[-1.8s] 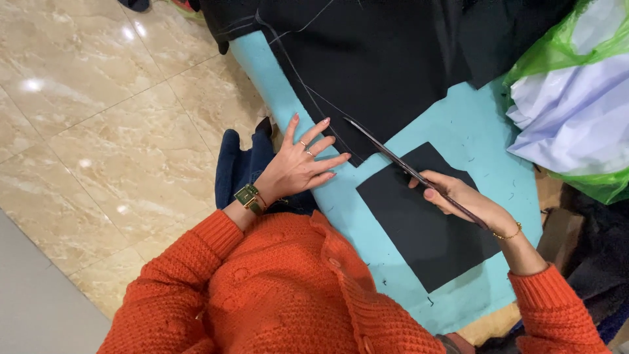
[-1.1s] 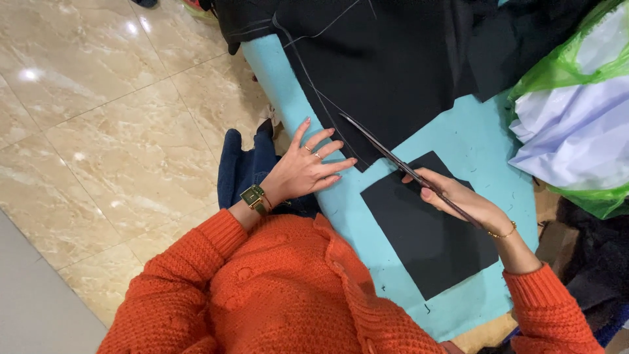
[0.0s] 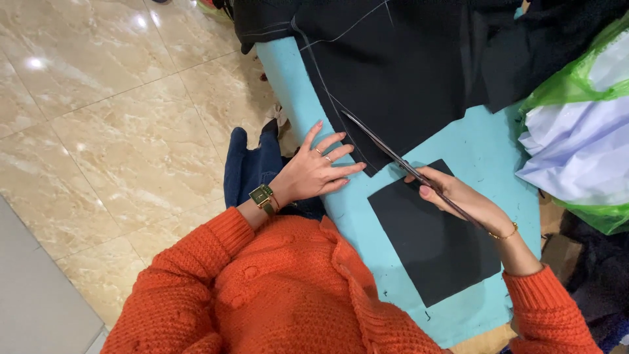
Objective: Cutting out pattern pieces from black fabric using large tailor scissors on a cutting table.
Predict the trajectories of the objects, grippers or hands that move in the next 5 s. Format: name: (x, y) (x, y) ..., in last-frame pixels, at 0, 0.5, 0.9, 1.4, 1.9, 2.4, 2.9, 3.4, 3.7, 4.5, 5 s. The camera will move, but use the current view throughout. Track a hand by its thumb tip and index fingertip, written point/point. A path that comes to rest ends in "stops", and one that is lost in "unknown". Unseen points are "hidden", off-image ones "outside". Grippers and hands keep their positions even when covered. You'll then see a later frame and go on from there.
large tailor scissors with red handles: (407, 166) (404, 164) (398, 157) (399, 151) (398, 148) (421, 166) (524, 217) (520, 197) (517, 197) (517, 204) (517, 204)
narrow tapered strip of black fabric: hidden hidden hidden hidden (359, 145) (359, 145) (362, 144) (377, 154) (406, 215) (454, 281) (483, 249)
left hand: (350, 179)/(364, 167) (349, 179)/(364, 166) (349, 179)/(365, 165) (349, 180)/(366, 165) (350, 180)/(366, 166) (349, 181)/(366, 163) (358, 154)/(370, 156) (384, 162)/(387, 162) (418, 206)/(408, 208) (459, 278)/(457, 278) (491, 235)/(489, 232)
right hand: (416, 184)/(406, 182) (409, 176)/(400, 185) (405, 166)/(391, 170) (402, 162)/(395, 167) (396, 158)/(395, 164) (420, 208)/(431, 188) (507, 242)/(535, 231) (509, 225)/(536, 213) (510, 224)/(541, 210) (465, 291)/(468, 290) (494, 266)/(495, 267)

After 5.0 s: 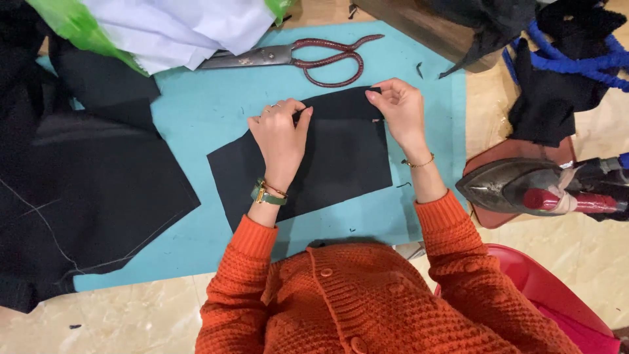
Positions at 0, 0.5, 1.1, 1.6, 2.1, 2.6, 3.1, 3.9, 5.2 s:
left hand: (309, 109)/(302, 113) (298, 110)/(292, 100) (298, 106)/(287, 97) (278, 103)/(283, 97) (273, 104)/(279, 97) (286, 115)/(278, 97) (287, 109)/(278, 97) (294, 109)/(283, 96) (290, 115)/(279, 95)
right hand: (367, 94)/(372, 88) (382, 98)/(388, 86) (385, 99)/(389, 94) (392, 99)/(393, 89) (389, 106)/(390, 91) (379, 108)/(388, 90) (387, 105)/(389, 92) (398, 102)/(393, 94) (381, 107)/(384, 105)

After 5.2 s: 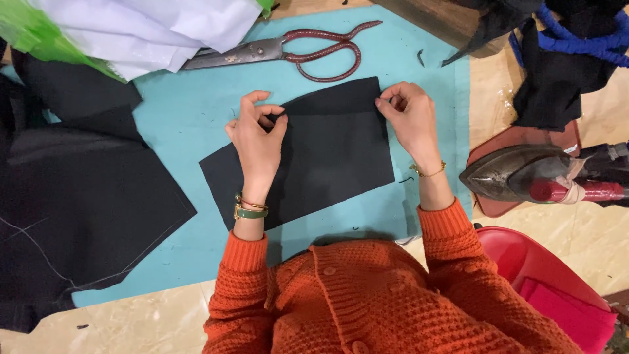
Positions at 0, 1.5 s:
right hand: (379, 103)/(383, 100) (400, 94)/(393, 93)

